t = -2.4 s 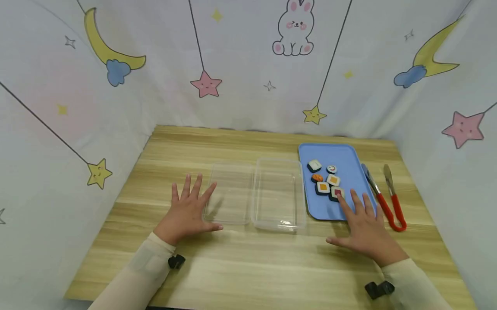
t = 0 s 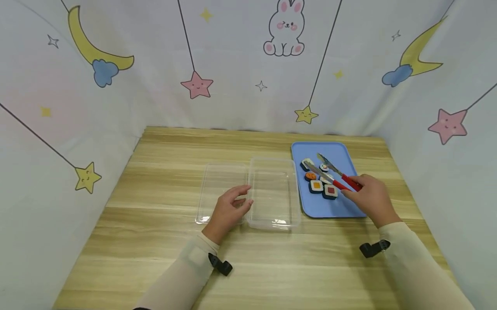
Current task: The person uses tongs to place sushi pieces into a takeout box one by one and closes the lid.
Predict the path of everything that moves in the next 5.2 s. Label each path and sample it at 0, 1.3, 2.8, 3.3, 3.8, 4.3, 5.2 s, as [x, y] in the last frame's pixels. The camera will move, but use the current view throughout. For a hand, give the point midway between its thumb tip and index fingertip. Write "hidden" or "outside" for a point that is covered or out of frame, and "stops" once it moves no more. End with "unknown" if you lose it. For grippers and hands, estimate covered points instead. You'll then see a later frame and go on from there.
red-handled metal tongs: [338, 178] [334, 169] [293, 176] [355, 180] [353, 178] [352, 174] [285, 191]
square sushi with pale center: [307, 164] [306, 160] [257, 176] stops
small round white sushi: [324, 168] [324, 168] [324, 168] [324, 168] [324, 168] [326, 163] [255, 190]
right hand: [339, 186] [334, 174] [298, 180] [355, 184] [354, 183] [353, 179] [287, 195]

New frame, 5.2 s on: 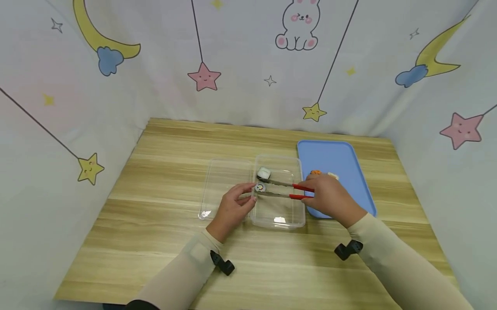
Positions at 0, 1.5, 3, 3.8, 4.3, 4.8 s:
red-handled metal tongs: [293, 191] [351, 178] [364, 192] [367, 189] stops
orange roe-topped sushi: [315, 173] [313, 162] [261, 198] stops
right hand: [293, 195] [353, 184] [365, 196] [370, 192] stops

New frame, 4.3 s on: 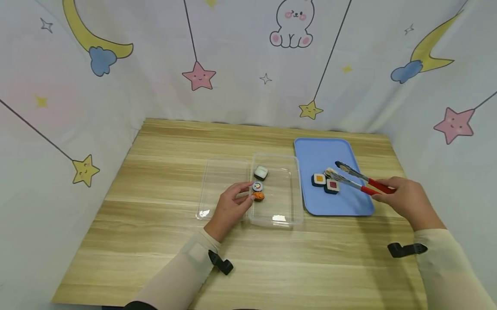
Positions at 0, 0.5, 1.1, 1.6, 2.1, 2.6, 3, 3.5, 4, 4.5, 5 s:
red-handled metal tongs: [365, 185] [365, 184] [366, 181] [314, 198] [296, 205] [312, 195] [354, 191] [350, 187] [348, 186] [319, 186] [300, 186]
square sushi with orange center: [331, 173] [337, 167] [333, 163] [272, 191] [260, 208] [265, 211] stops
square sushi with orange center: [318, 180] [318, 180] [318, 180] [318, 180] [318, 180] [318, 180] [318, 180] [318, 180] [316, 178] [282, 179] [270, 189]
right hand: [367, 188] [366, 188] [365, 186] [320, 199] [301, 206] [318, 198] [356, 195] [352, 191] [351, 189] [325, 188] [304, 189]

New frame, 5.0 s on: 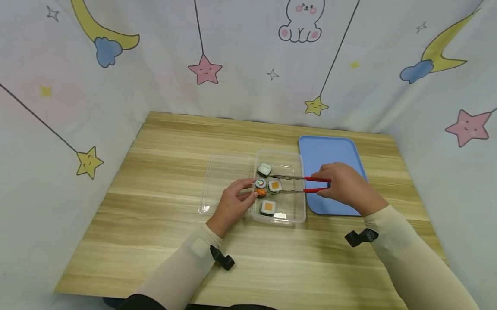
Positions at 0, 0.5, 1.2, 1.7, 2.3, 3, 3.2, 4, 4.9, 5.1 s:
red-handled metal tongs: [305, 184] [348, 185] [371, 199] [366, 190] [312, 169] [346, 160] [381, 171] [388, 189] stops
square sushi with red center: [337, 184] [337, 184] [337, 184] [331, 171] [283, 167] stops
left hand: [253, 186] [254, 187] [253, 186] [253, 186] [253, 186] [253, 186] [254, 186] [227, 172] [216, 177] [213, 174]
right hand: [308, 187] [352, 189] [373, 204] [367, 194] [316, 172] [347, 166] [377, 176] [383, 190] [231, 196] [232, 194]

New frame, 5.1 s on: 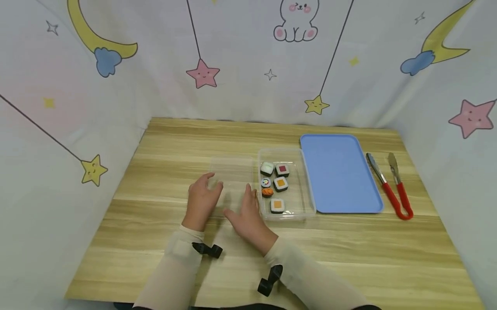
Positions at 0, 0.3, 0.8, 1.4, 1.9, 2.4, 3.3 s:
clear plastic lid: [232, 186] [225, 173] [264, 161] [285, 183] [285, 183] [285, 180] [279, 179]
left hand: [214, 177] [202, 168] [230, 162] [258, 172] [260, 173] [260, 173] [269, 171]
right hand: [233, 195] [234, 189] [296, 162] [301, 181] [299, 176] [299, 175] [283, 173]

